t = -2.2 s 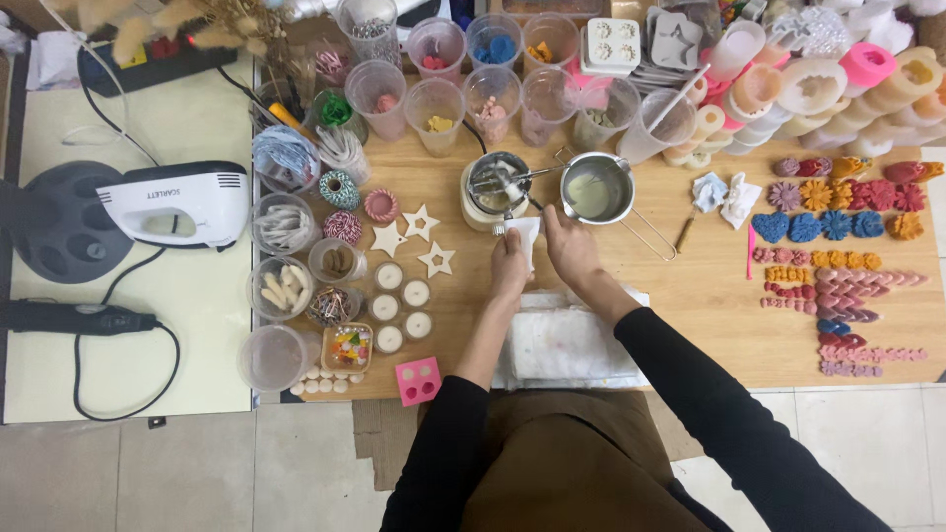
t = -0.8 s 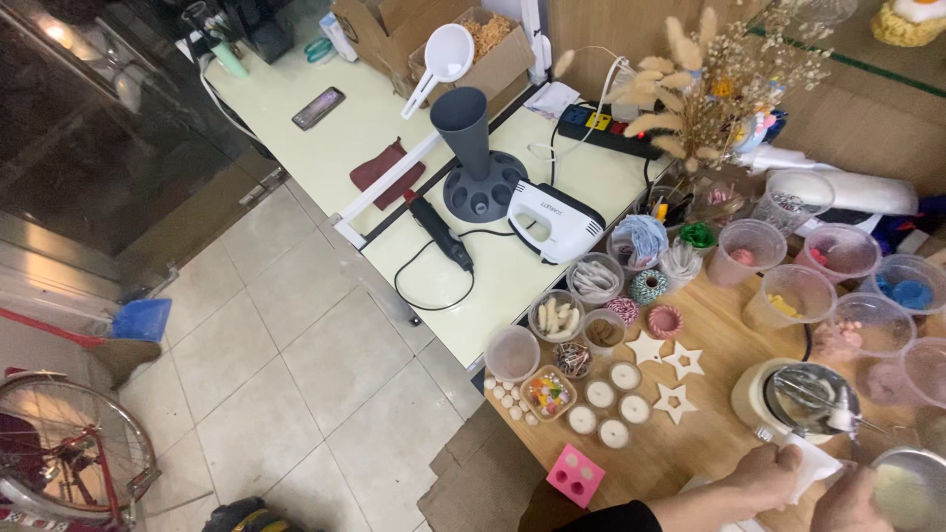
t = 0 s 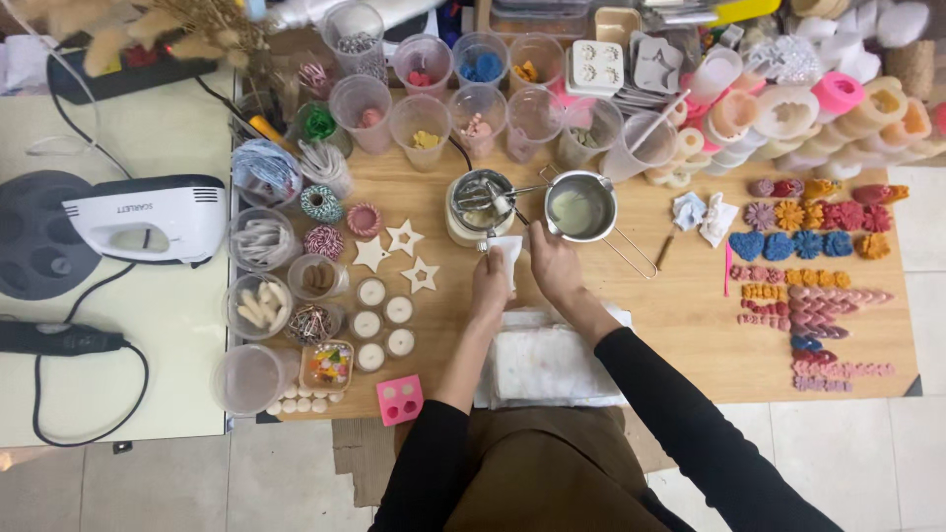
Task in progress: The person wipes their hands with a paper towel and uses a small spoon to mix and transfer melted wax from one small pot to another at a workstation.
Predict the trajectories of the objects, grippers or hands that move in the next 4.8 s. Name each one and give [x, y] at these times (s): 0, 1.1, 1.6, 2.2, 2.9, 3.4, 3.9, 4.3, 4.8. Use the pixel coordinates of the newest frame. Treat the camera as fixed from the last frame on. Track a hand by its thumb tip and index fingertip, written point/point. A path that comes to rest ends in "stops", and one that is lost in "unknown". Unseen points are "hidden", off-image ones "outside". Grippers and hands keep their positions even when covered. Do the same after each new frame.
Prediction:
right hand: [537, 243]/[536, 234] [534, 245]/[535, 235] [533, 243]/[534, 235] [530, 241]/[532, 233] [533, 237]/[537, 232] [538, 243]/[535, 230] [535, 246]/[531, 239] [540, 219]/[537, 208] [538, 212]/[529, 199]

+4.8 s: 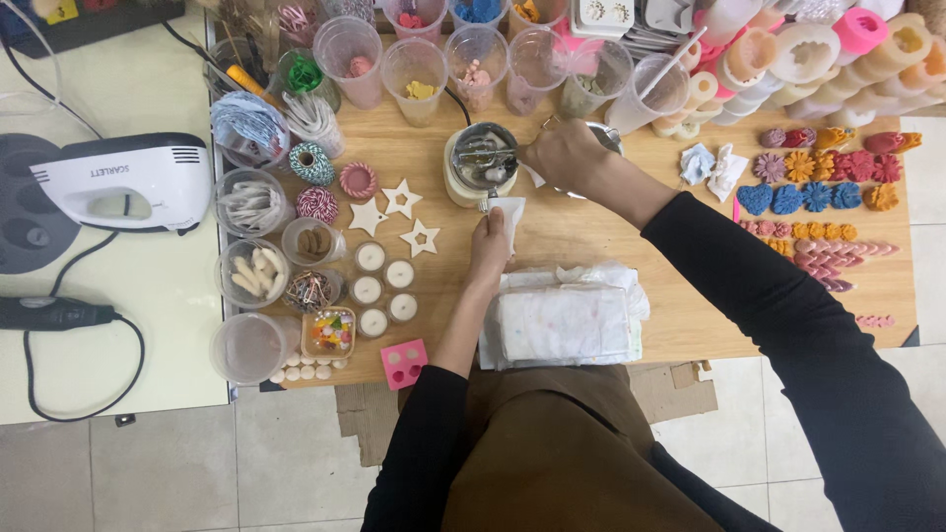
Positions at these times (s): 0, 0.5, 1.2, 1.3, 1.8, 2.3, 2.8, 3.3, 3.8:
right hand: [543, 167]/[534, 153] [528, 169]/[526, 163] [531, 169]/[522, 162] [529, 172]/[519, 162] [528, 175]/[525, 170] [534, 171]/[524, 160] [520, 178]/[518, 171] [530, 180]/[526, 167] [545, 183]/[536, 168]

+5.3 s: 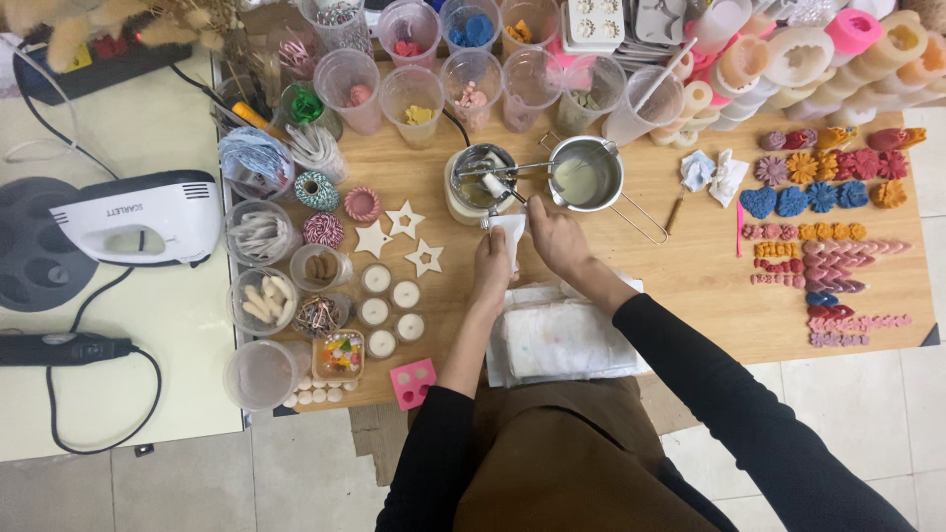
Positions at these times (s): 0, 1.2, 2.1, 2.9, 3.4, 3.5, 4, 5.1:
small white spoon with black handle: [508, 191] [510, 188] [515, 194] [506, 176] [489, 172] [485, 173] [476, 180] [480, 190]
right hand: [532, 219]/[536, 214] [530, 218]/[537, 213] [554, 229]/[553, 220] [535, 167]/[541, 168] [508, 165]/[515, 159] [506, 166]/[507, 160] [499, 163]/[484, 162] [501, 178]/[499, 179]

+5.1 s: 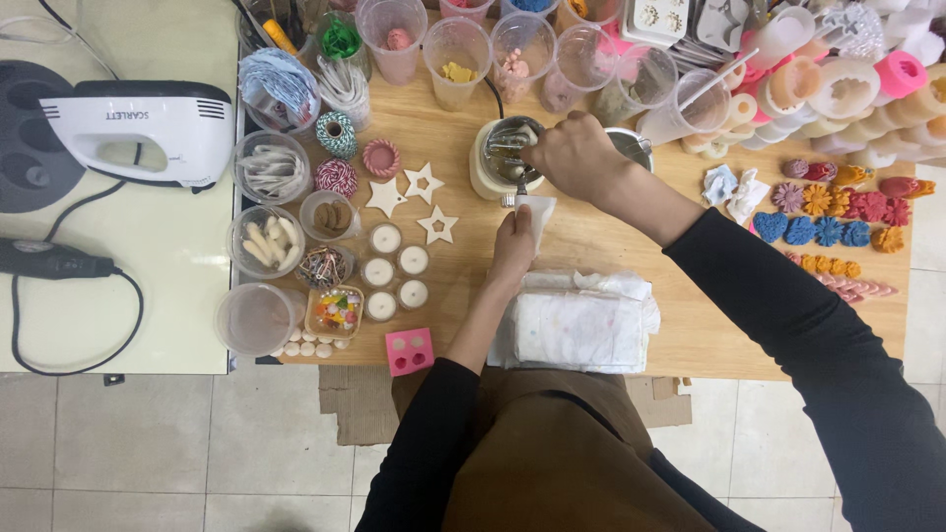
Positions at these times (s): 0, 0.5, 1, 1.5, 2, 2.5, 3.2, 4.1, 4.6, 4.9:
small white spoon with black handle: [523, 167] [541, 159] [529, 161] [538, 159] [544, 158] [539, 158] [551, 157] [548, 154] [543, 156] [551, 166]
right hand: [549, 159]/[545, 160] [561, 153]/[569, 156] [553, 154]/[554, 155] [558, 154]/[564, 155] [563, 154]/[568, 154] [564, 149]/[571, 150] [584, 149]/[588, 151] [579, 155]/[583, 157] [573, 167]/[579, 169] [579, 170]/[593, 172]

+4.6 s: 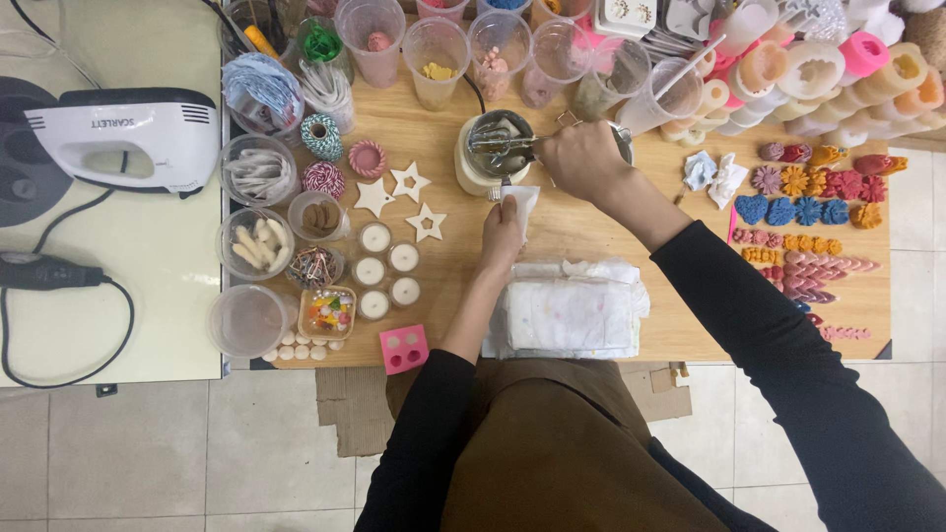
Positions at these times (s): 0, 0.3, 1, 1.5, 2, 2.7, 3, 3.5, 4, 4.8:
right hand: [553, 158]/[558, 160] [558, 160]/[572, 162] [544, 150]/[558, 151] [541, 153]/[549, 154] [542, 149]/[553, 151] [557, 146]/[565, 147] [554, 143]/[558, 142] [546, 140]/[550, 135] [546, 140]/[553, 139] [546, 138]/[546, 143]

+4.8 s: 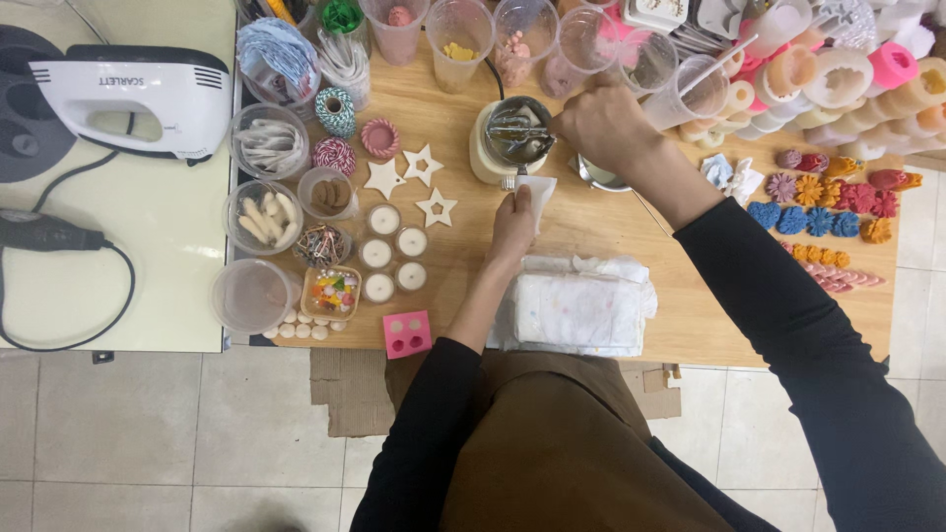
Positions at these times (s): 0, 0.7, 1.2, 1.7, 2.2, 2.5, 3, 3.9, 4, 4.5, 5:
small white spoon with black handle: [540, 136] [541, 135] [562, 134] [554, 136] [549, 143] [552, 142] [554, 150] [552, 158] [556, 156] [569, 153] [573, 134]
folded white paper towel: [538, 194] [537, 194] [538, 194] [537, 194] [539, 196] [537, 193] [535, 198] [523, 216] [522, 219] [512, 230] [519, 224]
left hand: [524, 187]/[535, 199] [522, 186]/[534, 198] [525, 187]/[535, 198] [524, 186]/[535, 199] [525, 187]/[534, 198] [524, 186]/[535, 199] [525, 189]/[534, 202] [514, 204]/[518, 219] [515, 207]/[517, 222] [505, 215]/[495, 225] [508, 216]/[498, 225]
right hand: [571, 127]/[570, 133] [570, 142]/[573, 138] [597, 130]/[598, 123] [577, 131]/[581, 123] [567, 132]/[572, 125] [577, 144]/[585, 144] [574, 148]/[582, 146] [575, 161]/[577, 157] [577, 158]/[577, 152] [601, 142]/[600, 134] [619, 122]/[617, 129]

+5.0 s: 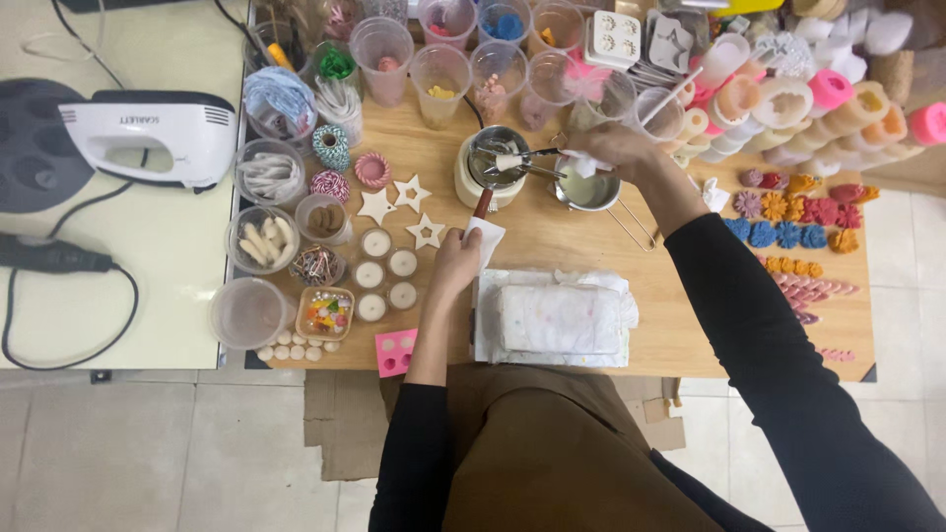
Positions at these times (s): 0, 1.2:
small white spoon with black handle: [529, 155] [508, 171]
right hand: [567, 142]/[567, 150] [532, 170]/[551, 173]

